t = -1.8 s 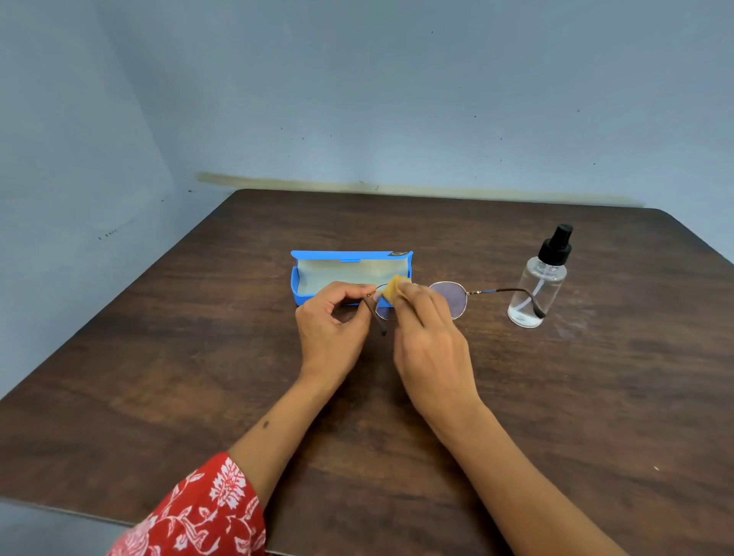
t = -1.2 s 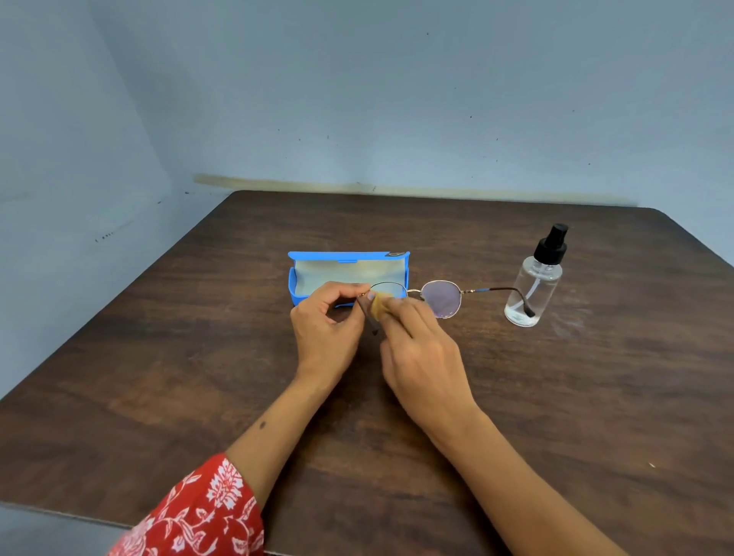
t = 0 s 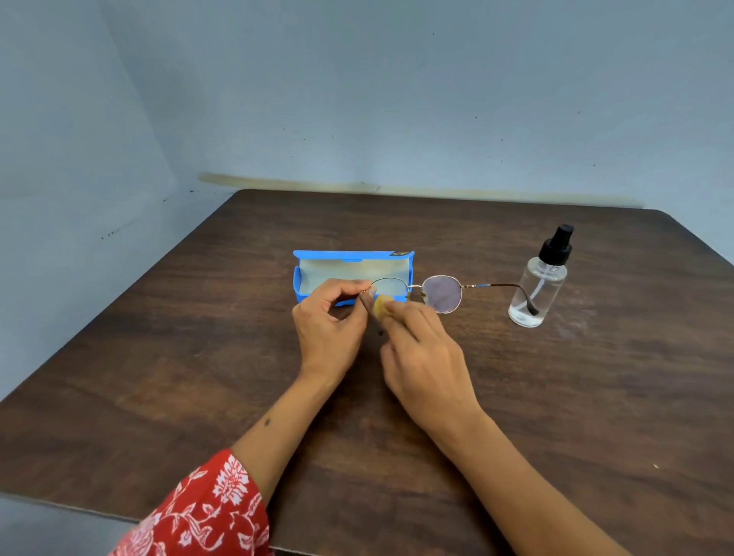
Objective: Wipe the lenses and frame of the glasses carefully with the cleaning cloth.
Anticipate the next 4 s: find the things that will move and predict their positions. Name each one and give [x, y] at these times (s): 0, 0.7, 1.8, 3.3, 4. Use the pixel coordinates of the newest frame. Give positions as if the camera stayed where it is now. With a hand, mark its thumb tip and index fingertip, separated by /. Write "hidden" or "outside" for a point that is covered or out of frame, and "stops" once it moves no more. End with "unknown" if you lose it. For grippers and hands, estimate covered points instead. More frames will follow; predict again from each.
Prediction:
yellow cleaning cloth: [382, 306] [391, 297] [400, 283] [396, 284] [414, 299]
right hand: [399, 333]/[386, 307] [409, 319]/[398, 299] [415, 305]/[408, 289] [407, 306]/[401, 290] [410, 308]/[415, 286]

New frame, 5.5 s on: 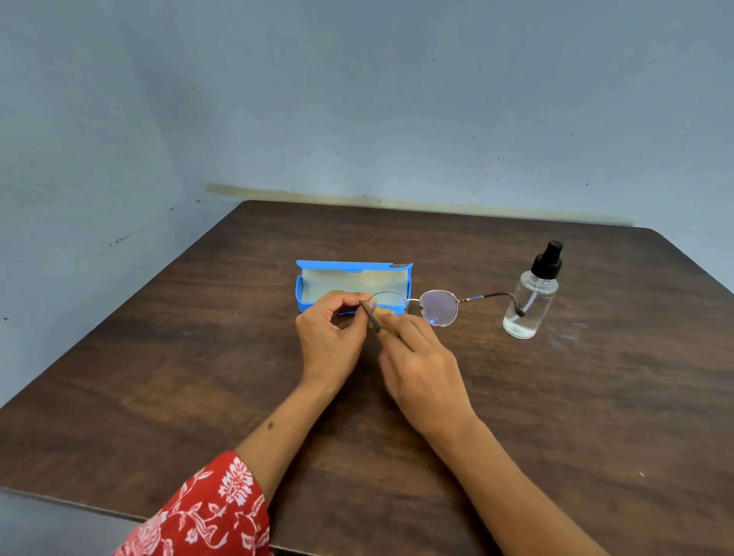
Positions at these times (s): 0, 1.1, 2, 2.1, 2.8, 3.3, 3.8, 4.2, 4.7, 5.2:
yellow cleaning cloth: [382, 314] [382, 312] [391, 306] [386, 312] [388, 307] [393, 300] [424, 298] [427, 303] stops
right hand: [391, 338]/[379, 324] [398, 333]/[385, 310] [404, 322]/[393, 305] [397, 326]/[387, 307] [399, 322]/[391, 310] [404, 323]/[393, 305] [437, 315]/[430, 297] [436, 327]/[431, 305] [434, 336]/[430, 309] [437, 336]/[432, 311]

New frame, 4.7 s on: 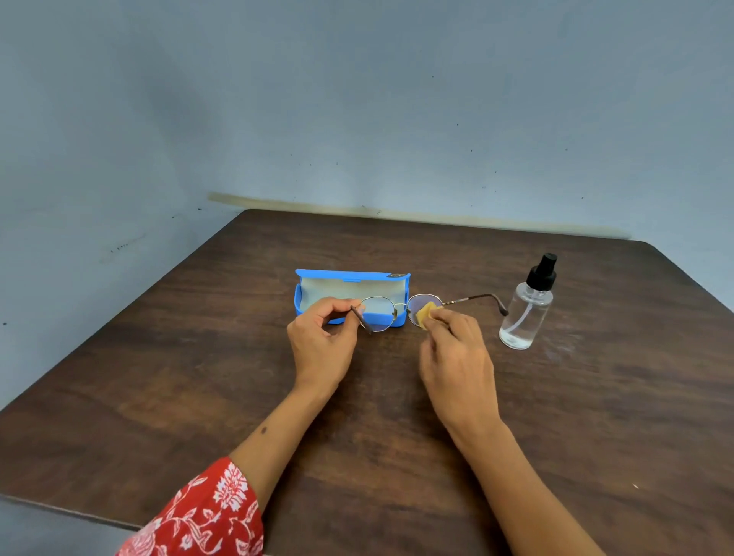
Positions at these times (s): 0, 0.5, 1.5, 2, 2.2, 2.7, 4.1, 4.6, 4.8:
yellow cleaning cloth: [425, 314] [429, 312] [433, 315] [426, 314] [433, 313] [426, 316] [431, 313] [467, 312] [457, 305]
right hand: [431, 346]/[427, 319] [433, 346]/[429, 321] [437, 348]/[432, 325] [431, 347]/[427, 322] [439, 347]/[433, 321] [431, 350]/[426, 324] [433, 349]/[431, 323] [473, 336]/[458, 316] [461, 320]/[455, 303]

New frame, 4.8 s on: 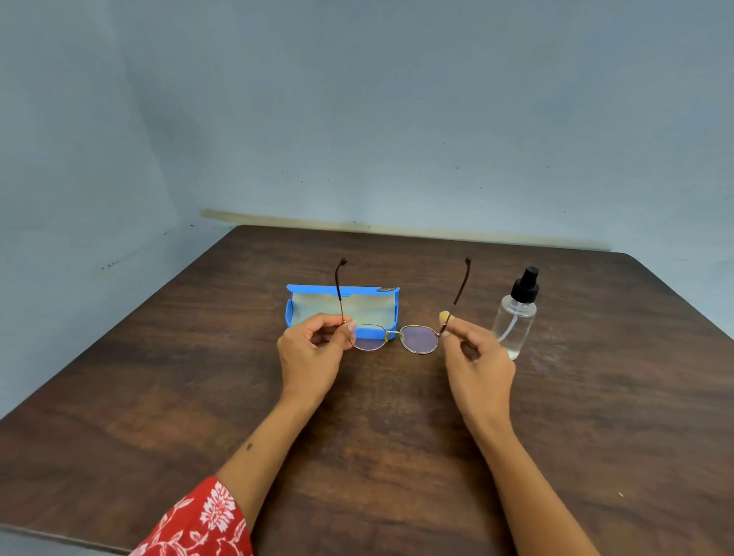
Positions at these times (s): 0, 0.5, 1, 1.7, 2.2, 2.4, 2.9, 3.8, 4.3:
wire-rimmed glasses: [393, 332] [408, 330] [420, 310] [419, 301] [415, 308] [410, 303] [413, 305] [403, 300] [408, 304]
yellow cleaning cloth: [445, 318] [442, 334] [440, 331] [391, 292] [388, 291] [388, 302] [392, 288] [385, 305] [390, 285]
left hand: [351, 324]/[351, 316] [356, 320]/[362, 312] [374, 298]/[385, 304] [367, 296]/[378, 303] [364, 297]/[374, 305] [359, 297]/[370, 304] stops
right hand: [450, 333]/[444, 316] [451, 322]/[444, 323] [453, 339]/[449, 329] [405, 297]/[396, 295] [394, 309]/[388, 296] [395, 317]/[386, 306] [404, 305]/[394, 292] [394, 321]/[385, 305] [404, 311]/[395, 290]

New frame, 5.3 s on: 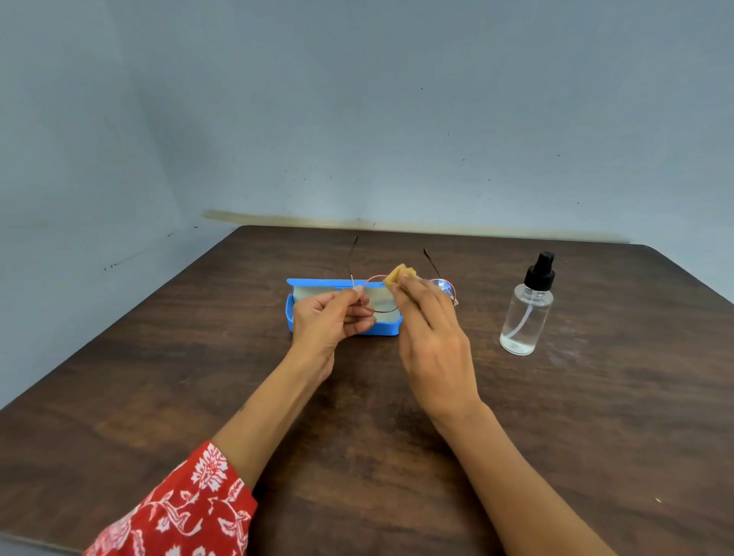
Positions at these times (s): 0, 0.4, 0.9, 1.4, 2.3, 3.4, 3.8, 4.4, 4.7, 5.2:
wire-rimmed glasses: [413, 296] [414, 298] [407, 297] [412, 296] [406, 296] [393, 288] [398, 291] stops
yellow cleaning cloth: [398, 275] [388, 280] [372, 302] [397, 278] [366, 299] [423, 276] [421, 277] [441, 279] [432, 276] [440, 280]
left hand: [359, 290]/[369, 299] [360, 290]/[370, 300] [357, 291]/[368, 297] [358, 289]/[368, 298] [356, 288]/[366, 294] [344, 280]/[354, 291] [347, 284]/[357, 293] stops
right hand: [415, 301]/[404, 279] [404, 302]/[391, 285] [394, 317]/[380, 298] [415, 308]/[403, 282] [388, 312]/[374, 299] [440, 307]/[430, 278] [442, 307]/[430, 278] [460, 311]/[451, 274] [448, 307]/[439, 277] [453, 311]/[447, 277]

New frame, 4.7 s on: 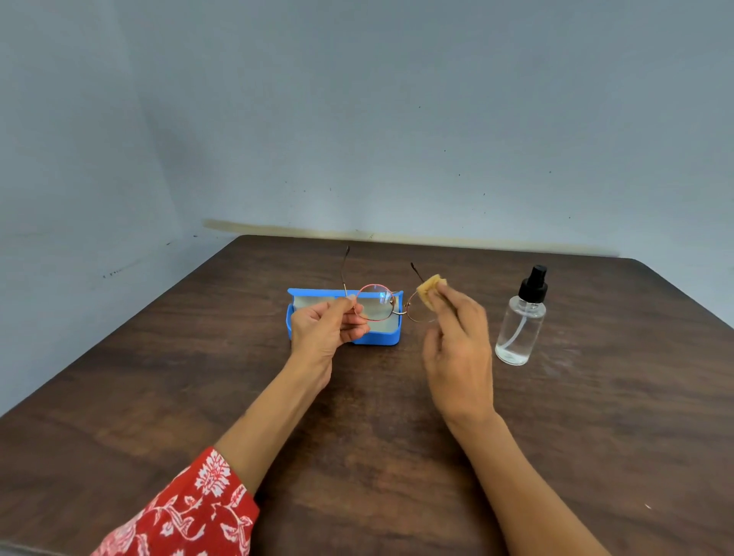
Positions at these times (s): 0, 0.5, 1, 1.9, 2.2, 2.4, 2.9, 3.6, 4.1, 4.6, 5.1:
yellow cleaning cloth: [430, 288] [437, 292] [437, 297] [407, 305] [433, 302] [400, 308] [421, 300] [399, 299] stops
right hand: [446, 318]/[437, 288] [450, 322]/[444, 288] [445, 329]/[439, 293] [419, 330]/[412, 301] [436, 327]/[438, 293] [410, 333]/[408, 303] [425, 324]/[428, 293] [409, 328]/[408, 296] [410, 327]/[410, 292] stops

